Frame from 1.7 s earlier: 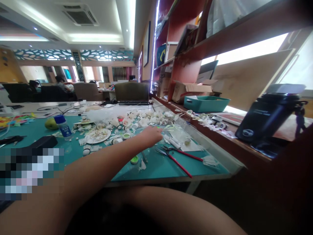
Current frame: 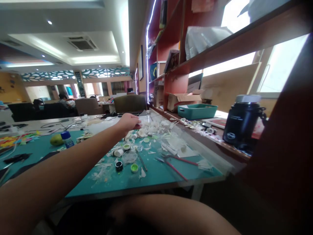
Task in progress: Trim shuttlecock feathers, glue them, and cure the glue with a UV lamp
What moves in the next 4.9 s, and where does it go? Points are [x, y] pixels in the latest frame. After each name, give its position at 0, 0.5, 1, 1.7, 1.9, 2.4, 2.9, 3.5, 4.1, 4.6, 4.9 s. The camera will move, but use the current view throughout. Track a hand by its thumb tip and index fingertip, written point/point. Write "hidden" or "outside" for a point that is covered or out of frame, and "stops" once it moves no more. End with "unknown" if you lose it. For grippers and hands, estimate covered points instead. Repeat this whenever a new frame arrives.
black scissors: hidden outside [97, 233] [86, 226] [80, 229] [79, 231] [78, 229] [82, 224] [70, 232] outside outside
large clear plastic sheet: [164, 138] [139, 174] [130, 177] [114, 192] [112, 194] [104, 199] [101, 202] [94, 198] [70, 201] [57, 219] [49, 228]
left hand: [144, 116]/[143, 116] [114, 152]/[115, 148] [101, 164]/[101, 156] [78, 179]/[74, 180] [77, 181]/[71, 183] [71, 193]/[68, 193] [70, 199]/[68, 198] [70, 198]/[66, 199] [59, 188]/[55, 194] [59, 185]/[51, 196] [55, 185]/[50, 191]
right hand: [104, 232]/[103, 225] outside outside/[89, 233] outside/[74, 234] [62, 233]/outside [58, 234]/outside [57, 234]/outside outside [64, 229]/outside [58, 232]/outside outside

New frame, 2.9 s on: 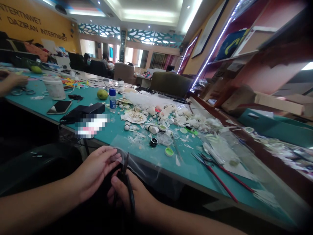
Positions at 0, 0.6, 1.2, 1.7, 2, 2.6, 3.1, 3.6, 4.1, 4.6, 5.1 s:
black scissors: [125, 179] [126, 175] [120, 179] [119, 181] [115, 189] [113, 197] [114, 193] [120, 190] [121, 187] stops
large clear plastic sheet: [139, 166] [133, 159] [118, 152] [108, 161] [103, 164] [99, 176] [101, 174] [108, 169] [103, 170] [105, 170] [99, 172]
left hand: [116, 150]/[116, 149] [116, 148]/[115, 149] [112, 138]/[110, 141] [116, 137]/[110, 143] [114, 135]/[111, 139] [116, 140]/[117, 145] [116, 141]/[117, 146] [115, 139]/[117, 141] [114, 136]/[116, 136] stops
right hand: [114, 176]/[112, 180] [111, 175]/[116, 180] [120, 175]/[108, 190] [119, 177]/[105, 192] [112, 198]/[100, 210] [111, 215]/[97, 210] [108, 209]/[99, 203] [111, 211]/[106, 191] [114, 204]/[108, 188] [115, 195]/[113, 191] [115, 198]/[113, 200]

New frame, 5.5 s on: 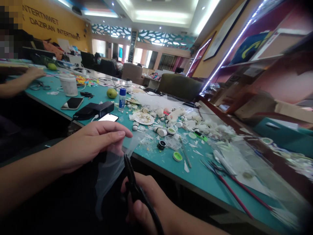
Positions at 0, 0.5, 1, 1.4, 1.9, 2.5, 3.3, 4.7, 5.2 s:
black scissors: [134, 187] [133, 188] [126, 202] [126, 199] [132, 193] [134, 187] [135, 183] [131, 195] [130, 196]
large clear plastic sheet: [112, 170] [107, 177] [104, 181] [108, 181] [115, 181] [115, 180] [115, 177] hidden [114, 178]
left hand: [127, 132]/[130, 135] [127, 132]/[131, 133] [130, 138]/[133, 138] [132, 145]/[136, 142] [131, 149]/[138, 145] [130, 140]/[138, 140] [130, 138]/[135, 137] unknown
right hand: [133, 207]/[121, 197] [136, 211]/[119, 192] [133, 216]/[108, 219] [129, 212]/[106, 217] [132, 206]/[114, 209] [132, 199]/[121, 208] [133, 193]/[126, 203] [133, 213]/[112, 207] [129, 214]/[110, 206]

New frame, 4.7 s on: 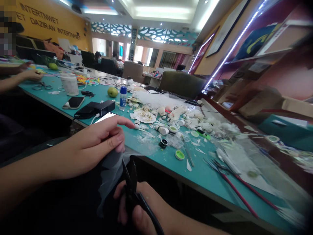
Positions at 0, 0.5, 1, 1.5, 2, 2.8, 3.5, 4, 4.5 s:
black scissors: [132, 194] [131, 195] [136, 192] [137, 185] [137, 180] [138, 186] [138, 186] [135, 188] [129, 196]
large clear plastic sheet: hidden [115, 177] [119, 177] [121, 177] [121, 175] [119, 175] [116, 171] [115, 171] [129, 169]
right hand: [135, 213]/[114, 206] [131, 213]/[111, 205] [132, 207]/[118, 198] [134, 195]/[130, 206] [133, 194]/[130, 202] [139, 210]/[124, 203] [137, 212]/[122, 187] [138, 217]/[118, 192] [130, 205]/[109, 206]

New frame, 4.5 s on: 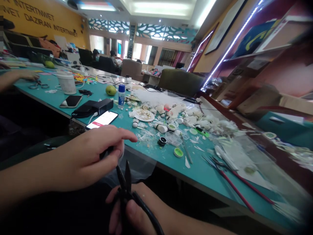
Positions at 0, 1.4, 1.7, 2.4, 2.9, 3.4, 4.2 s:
black scissors: [127, 195] [140, 182] [140, 179] [143, 174] [143, 172] [145, 172] [143, 174]
large clear plastic sheet: [127, 167] [125, 174] [127, 172] [128, 174] [124, 178] stops
left hand: [118, 152]/[137, 143] [125, 159]/[142, 146] [128, 157]/[142, 144] [138, 163]/[134, 126] [140, 162]/[140, 138] [140, 164]/[144, 147] [140, 163]/[142, 151]
right hand: [128, 203]/[107, 205] [138, 190]/[126, 211] [137, 189]/[130, 210] [138, 178]/[136, 204] [139, 174]/[138, 201] [142, 175]/[137, 202] [139, 180]/[132, 190]

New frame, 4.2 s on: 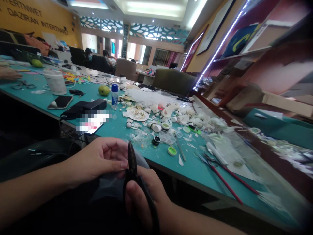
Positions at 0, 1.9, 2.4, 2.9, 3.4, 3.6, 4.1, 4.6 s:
black scissors: [134, 175] [245, 131] [252, 120] [145, 147] [132, 171] [128, 177] [126, 179] [126, 181]
large clear plastic sheet: [117, 180] [225, 139] [213, 139] stops
small clear plastic piece: hidden [110, 149] [107, 159] [109, 158] [108, 162] [109, 164] [109, 169] [109, 170]
left hand: [131, 163]/[134, 152] [113, 155]/[116, 145] [109, 164]/[119, 151] [108, 160]/[118, 151] [107, 167]/[120, 150] [106, 172]/[122, 153] [106, 177]/[123, 157] [105, 181]/[124, 161]
right hand: [129, 182]/[123, 192] [235, 120]/[266, 119] [264, 87]/[247, 100] [149, 149]/[136, 146] [124, 174]/[129, 182] [119, 182]/[125, 190] [116, 185]/[125, 193] [115, 189]/[126, 194]

